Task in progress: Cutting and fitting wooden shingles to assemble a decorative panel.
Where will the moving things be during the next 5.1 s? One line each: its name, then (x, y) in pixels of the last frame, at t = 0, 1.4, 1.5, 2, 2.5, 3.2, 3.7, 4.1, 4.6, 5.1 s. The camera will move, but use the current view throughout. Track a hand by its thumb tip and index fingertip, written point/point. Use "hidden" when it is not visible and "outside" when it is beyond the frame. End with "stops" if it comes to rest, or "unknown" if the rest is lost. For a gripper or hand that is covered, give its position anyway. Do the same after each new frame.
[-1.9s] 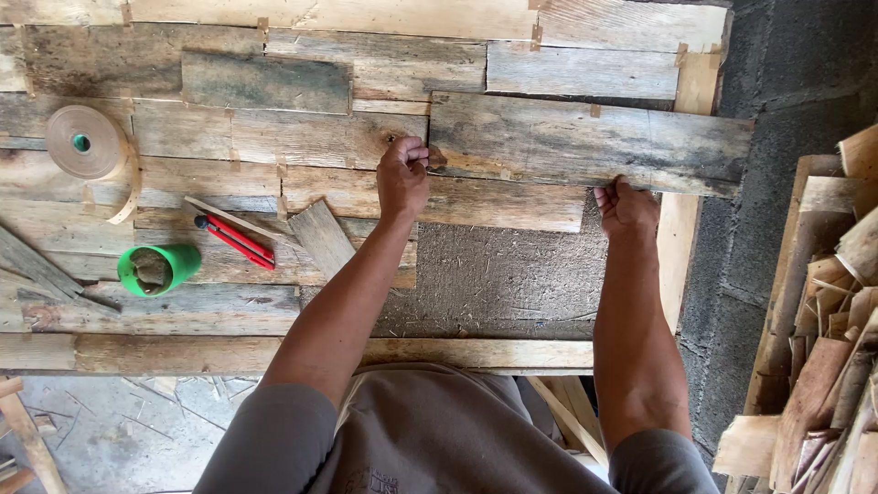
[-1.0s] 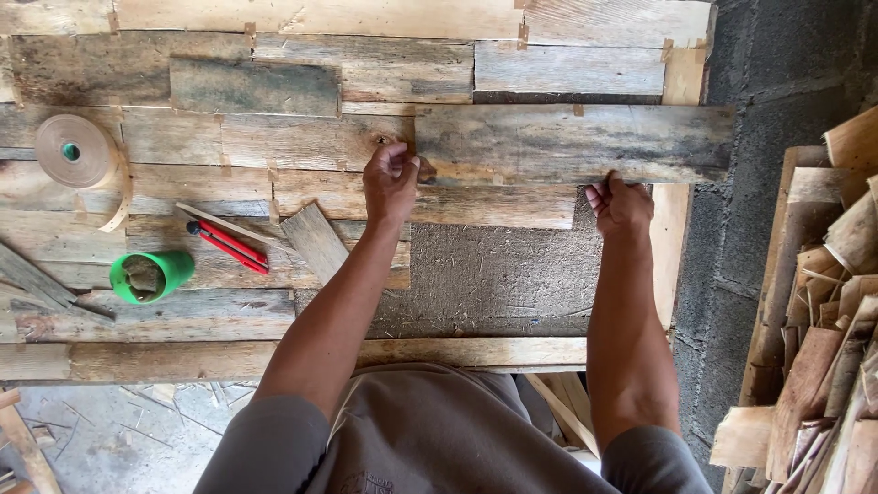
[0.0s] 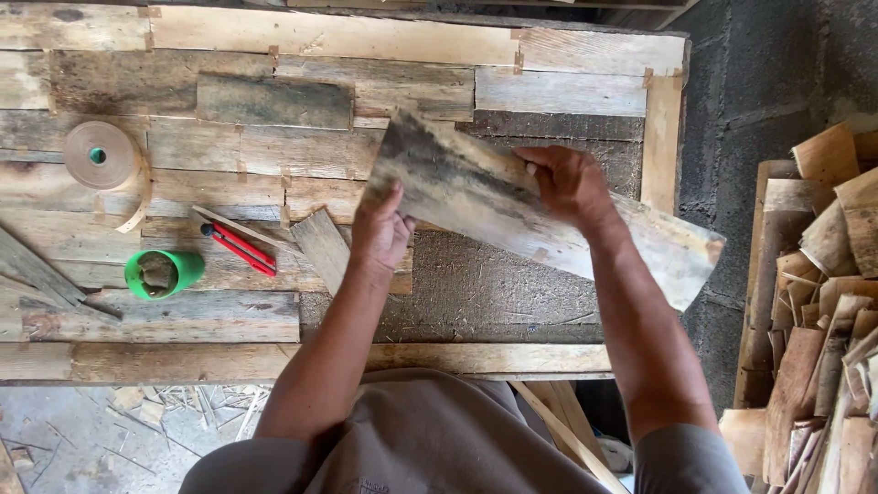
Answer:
long gray wooden shingle with dark stain: (538, 213) (559, 146) (558, 147) (559, 150) (559, 150) (564, 148) stops
left hand: (400, 183)/(399, 171) (417, 166)/(412, 151) (416, 167)/(412, 152) (418, 168)/(413, 159) (417, 168)/(412, 158) (424, 172)/(419, 159) stops
right hand: (530, 165)/(516, 154) (602, 183)/(601, 187) (599, 184)/(599, 188) (600, 186)/(599, 191) (599, 186)/(597, 191) (605, 185)/(602, 191) stops

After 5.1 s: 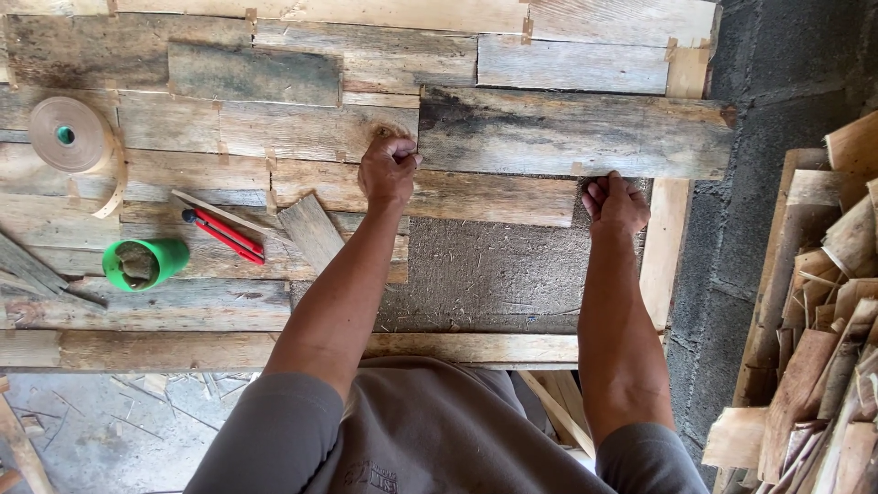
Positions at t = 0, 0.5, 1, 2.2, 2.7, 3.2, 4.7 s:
left hand: (418, 159)/(412, 149) (412, 183)/(405, 171) (418, 209)/(386, 177) (416, 217)/(384, 182) (418, 288)/(399, 251) (416, 268)/(406, 233) (421, 261)/(403, 225)
right hand: (616, 172)/(613, 178) (554, 219)/(576, 203) (551, 220)/(572, 203) (549, 220)/(571, 199) (549, 216)/(574, 196) (550, 214)/(570, 195) (548, 211)/(582, 190)

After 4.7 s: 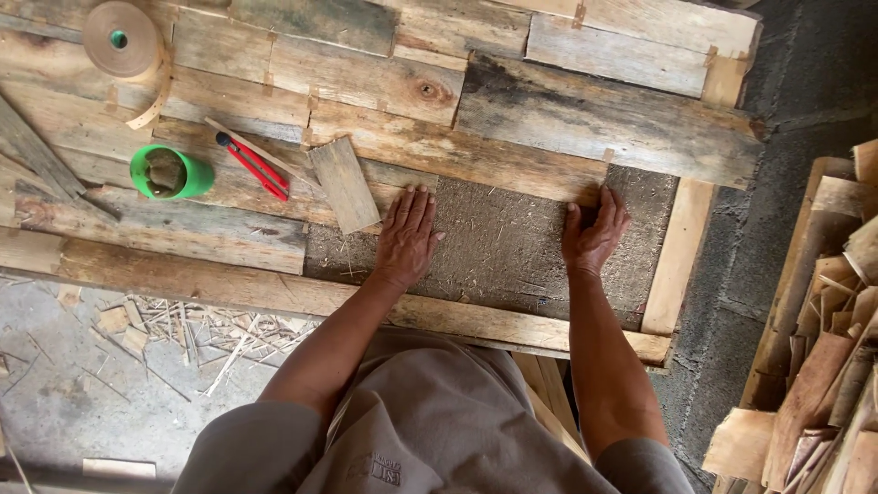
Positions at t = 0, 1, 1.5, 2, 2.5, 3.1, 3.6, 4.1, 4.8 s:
left hand: (443, 231)/(431, 193) (480, 186)/(457, 143) (473, 182)/(461, 142) (473, 182)/(461, 141) (471, 179)/(462, 140) (479, 179)/(461, 137) stops
right hand: (570, 202)/(605, 186) (608, 188)/(629, 164) (610, 187)/(632, 160) (611, 184)/(627, 159) (617, 186)/(628, 164) (666, 179)/(738, 174) (663, 177)/(754, 175) (665, 180)/(747, 180) (664, 177)/(745, 180)

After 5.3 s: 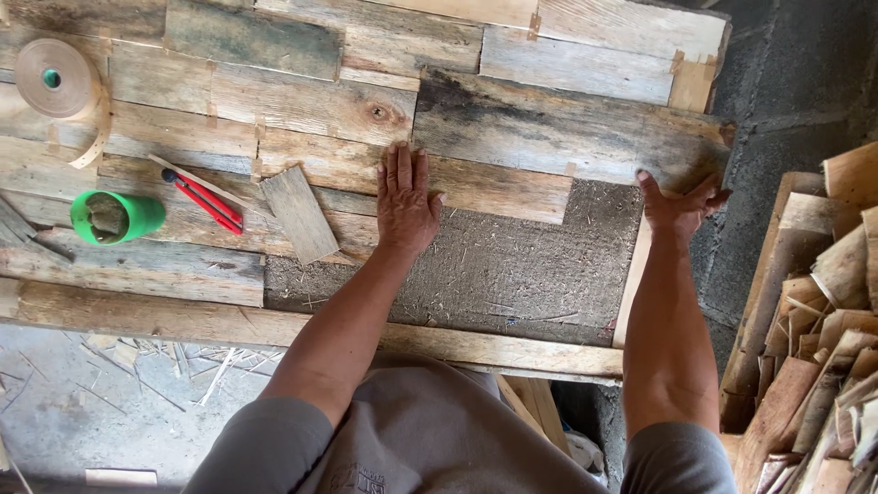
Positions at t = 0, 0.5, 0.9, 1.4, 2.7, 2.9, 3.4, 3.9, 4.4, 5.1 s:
long gray wooden shingle with dark stain: (573, 130) (564, 132) (540, 126) stops
red utility knife: (206, 200) (206, 200) (206, 200) (206, 200) (190, 228) (263, 228) (559, 279) (614, 259) (607, 160) (609, 142)
left hand: (440, 189)/(418, 147) (439, 192)/(414, 147) (439, 195)/(412, 152) (438, 194)/(405, 150) (192, 290)/(179, 273) (243, 269)/(236, 253) (538, 195)/(549, 167) (601, 166)/(615, 126) (579, 159)/(593, 122) (580, 157)/(596, 119)
right hand: (638, 175)/(724, 175) (634, 174)/(711, 171) (657, 177)/(725, 179) (489, 263)/(513, 245) (213, 236)/(194, 222) (280, 251)/(274, 237) (553, 306)/(547, 282) (605, 276)/(595, 265) (607, 188)/(623, 153) (607, 172)/(622, 130)

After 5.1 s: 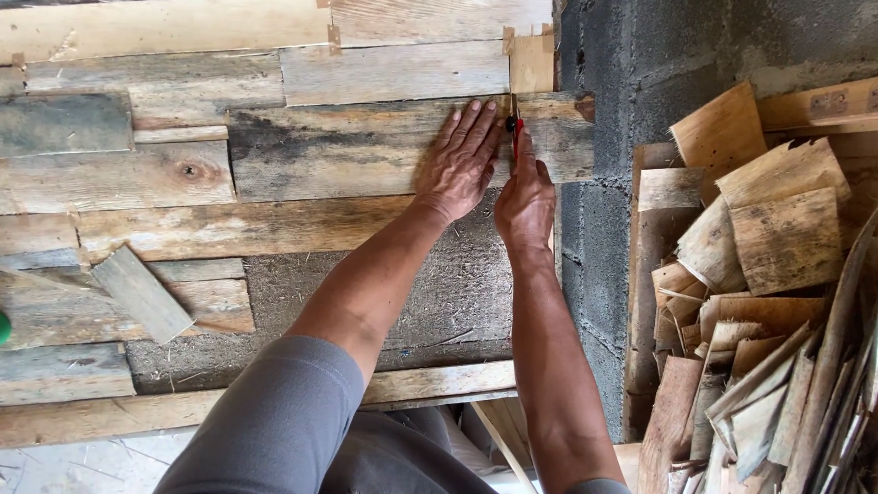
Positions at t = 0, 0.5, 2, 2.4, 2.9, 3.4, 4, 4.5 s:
red utility knife: (519, 141) (518, 141) (527, 151) (526, 165) (524, 182) (525, 201) (525, 217) (531, 227)
left hand: (494, 161)/(501, 116) (496, 162)/(501, 116) (513, 179)/(502, 112) (513, 179)/(502, 114) (512, 181)/(505, 117) (511, 183)/(515, 125) (508, 180)/(513, 126) (505, 179)/(509, 125)
right hand: (525, 174)/(530, 126) (526, 174)/(530, 130) (542, 173)/(534, 128) (543, 188)/(533, 146) (541, 206)/(531, 164) (539, 224)/(533, 185) (540, 238)/(533, 199) (545, 248)/(543, 213)

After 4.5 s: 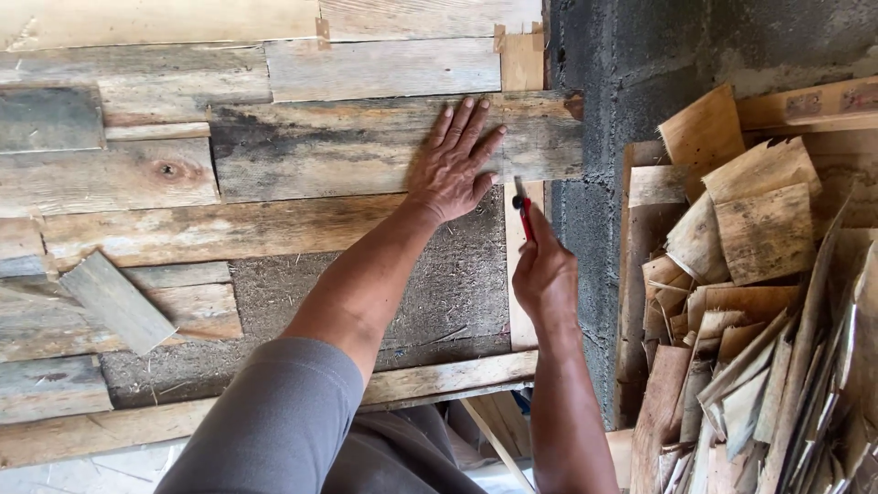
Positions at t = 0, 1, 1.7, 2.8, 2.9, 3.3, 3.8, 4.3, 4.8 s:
red utility knife: (527, 220) (516, 129) (521, 156) (519, 200) (519, 201) (521, 226) (516, 130) stops
left hand: (500, 173)/(503, 119) (499, 167)/(492, 105) (500, 168)/(493, 108) (502, 166)/(507, 116) (501, 167)/(506, 115) (501, 168)/(507, 117) (499, 167)/(492, 104) stops
right hand: (541, 240)/(538, 206) (532, 150)/(525, 115) (541, 179)/(527, 141) (533, 221)/(525, 185) (532, 221)/(523, 184) (538, 248)/(527, 211) (529, 155)/(528, 112) stops

